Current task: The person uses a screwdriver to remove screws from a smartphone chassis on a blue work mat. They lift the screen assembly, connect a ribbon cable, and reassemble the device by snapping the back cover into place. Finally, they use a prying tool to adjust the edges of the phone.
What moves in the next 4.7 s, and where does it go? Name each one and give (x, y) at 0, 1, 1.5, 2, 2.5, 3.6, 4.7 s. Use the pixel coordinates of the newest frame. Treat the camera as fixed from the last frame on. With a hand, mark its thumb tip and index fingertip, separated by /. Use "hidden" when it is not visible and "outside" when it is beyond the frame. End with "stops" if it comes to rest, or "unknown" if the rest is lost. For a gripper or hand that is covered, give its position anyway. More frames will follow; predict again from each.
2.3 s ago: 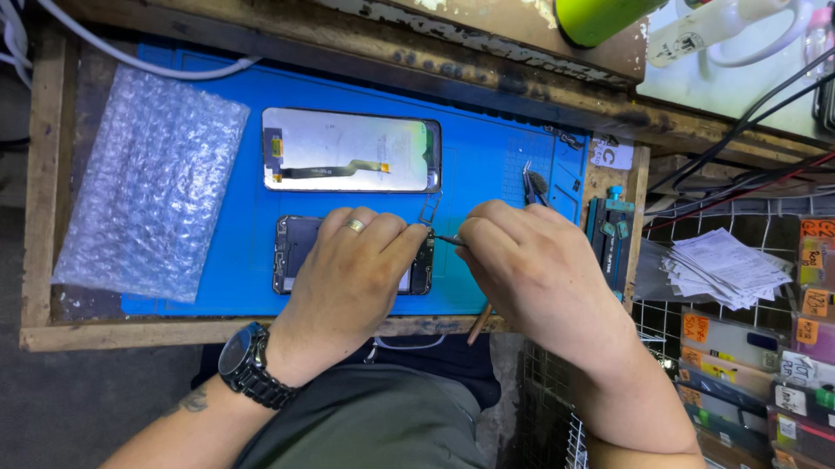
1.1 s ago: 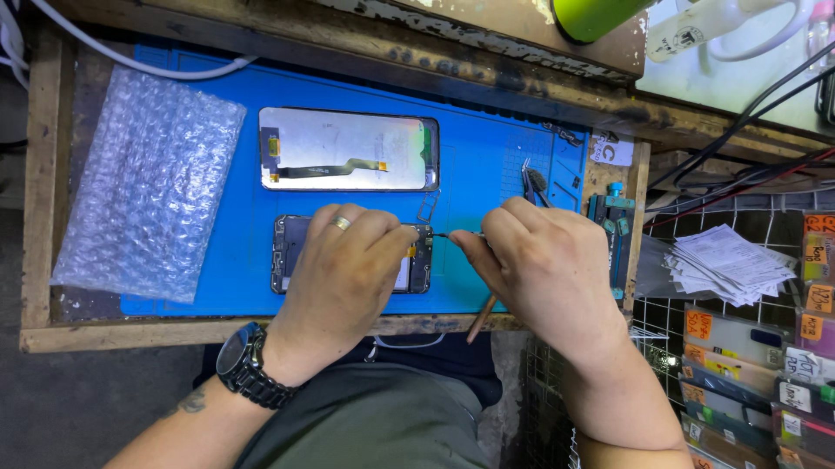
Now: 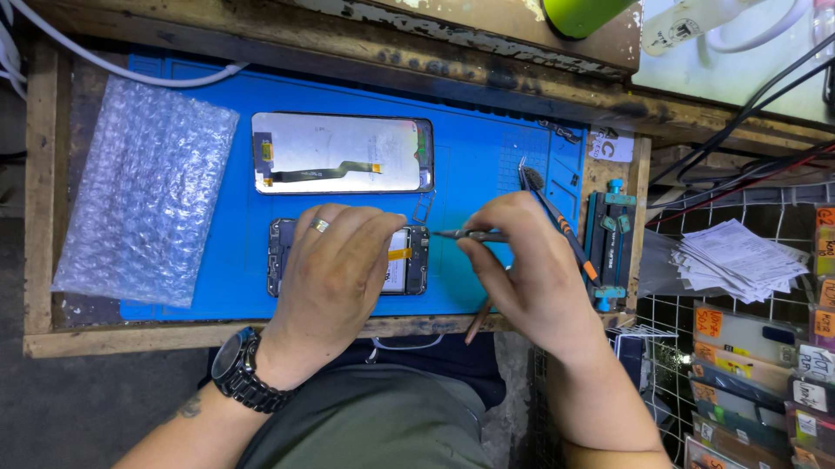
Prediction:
left hand: (383, 246)/(399, 218) (387, 247)/(401, 222) (404, 257)/(416, 232) (408, 266)/(421, 242) (408, 266)/(415, 251) stops
right hand: (464, 243)/(476, 223) (454, 249)/(502, 210) (482, 246)/(544, 208) (472, 248)/(530, 203) (478, 253)/(537, 212) (469, 254)/(528, 218) (472, 256)/(528, 221)

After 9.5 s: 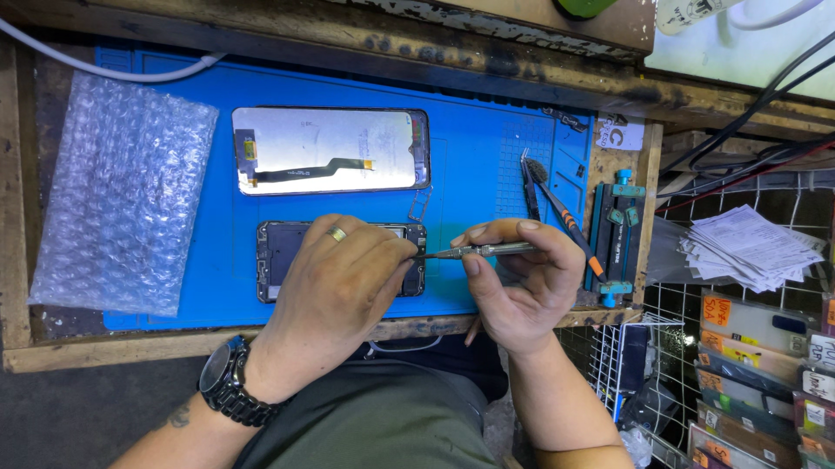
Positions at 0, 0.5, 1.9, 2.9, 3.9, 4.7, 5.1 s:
silver precision screwdriver: (485, 250) (487, 249) (499, 249) (485, 270) (435, 252) (421, 248) hidden
left hand: (407, 268)/(410, 252) (408, 267)/(410, 250) (405, 267)/(412, 215) (383, 244)/(390, 210) (380, 240)/(389, 204) (381, 245)/(384, 210) (379, 248)/(385, 214)
right hand: (468, 259)/(524, 226) (471, 259)/(526, 228) (486, 257)/(548, 230) (471, 278)/(530, 265) (425, 266)/(468, 269) (438, 266)/(446, 257) (428, 281)/(437, 265)

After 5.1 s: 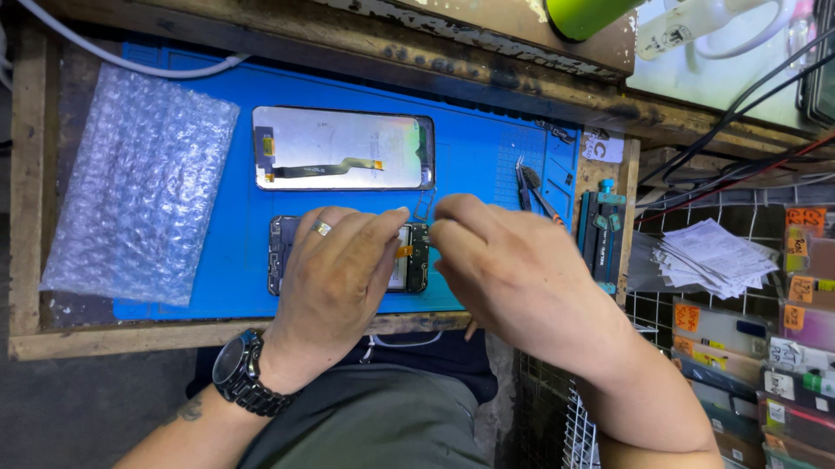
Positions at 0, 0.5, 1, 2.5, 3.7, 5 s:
silver precision screwdriver: hidden hidden hidden (490, 312) (468, 309) (467, 296)
left hand: (394, 244)/(404, 210) (401, 249)/(408, 215) (401, 256)/(408, 222) (427, 329)/(448, 294) (402, 317)/(434, 279) (407, 318)/(431, 281)
right hand: (446, 272)/(456, 256) (441, 281)/(452, 254) (433, 251)/(474, 254) (478, 323)/(546, 296) (451, 316)/(505, 303) (451, 304)/(500, 282)

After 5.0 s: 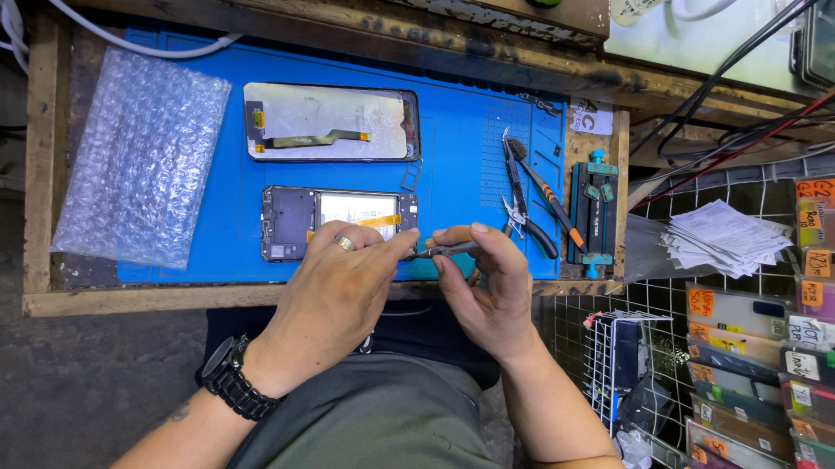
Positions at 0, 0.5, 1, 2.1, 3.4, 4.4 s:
silver precision screwdriver: (450, 249) (445, 260) (438, 267) (411, 258) hidden (482, 220)
left hand: (393, 273)/(413, 234) (393, 272)/(412, 232) (374, 262)/(383, 221) (372, 267)/(376, 224) stops
right hand: (438, 263)/(477, 227) (429, 268)/(463, 244) (421, 273)/(454, 273) (422, 272)/(436, 264) (405, 265)/(435, 259) (480, 224)/(494, 220)

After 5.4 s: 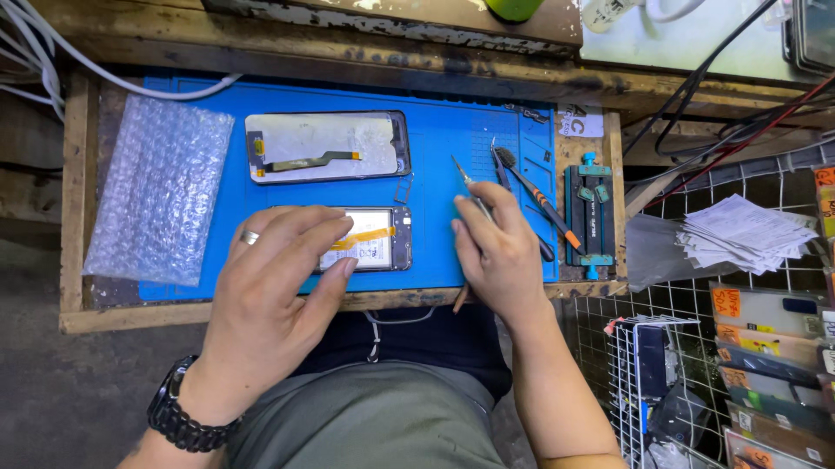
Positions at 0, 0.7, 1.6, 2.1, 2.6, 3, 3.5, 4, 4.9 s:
phone screen panel with ribbon cable: (325, 146) (335, 143) (328, 138) (364, 134) (409, 151) (384, 164) (335, 172) (299, 138) (325, 138)
black phone back cover: (403, 143) (403, 140) (388, 112) (372, 133) (417, 153) (402, 164) (445, 164) (449, 193) (475, 199)
left hand: (346, 265)/(342, 226) (303, 160)/(309, 111) (306, 146)/(308, 107) (335, 154)/(336, 120) (381, 192)/(367, 146) (392, 247)/(388, 189) (345, 262)/(348, 178) (318, 217)/(278, 124) (319, 208)/(303, 138)
right hand: (454, 224)/(458, 199) (455, 240)/(463, 216) (457, 239)/(464, 214) (452, 234)/(457, 199) (409, 202)/(407, 153) (382, 220)/(397, 142) (438, 219)/(437, 128) (454, 246)/(441, 165) (476, 252)/(478, 170)

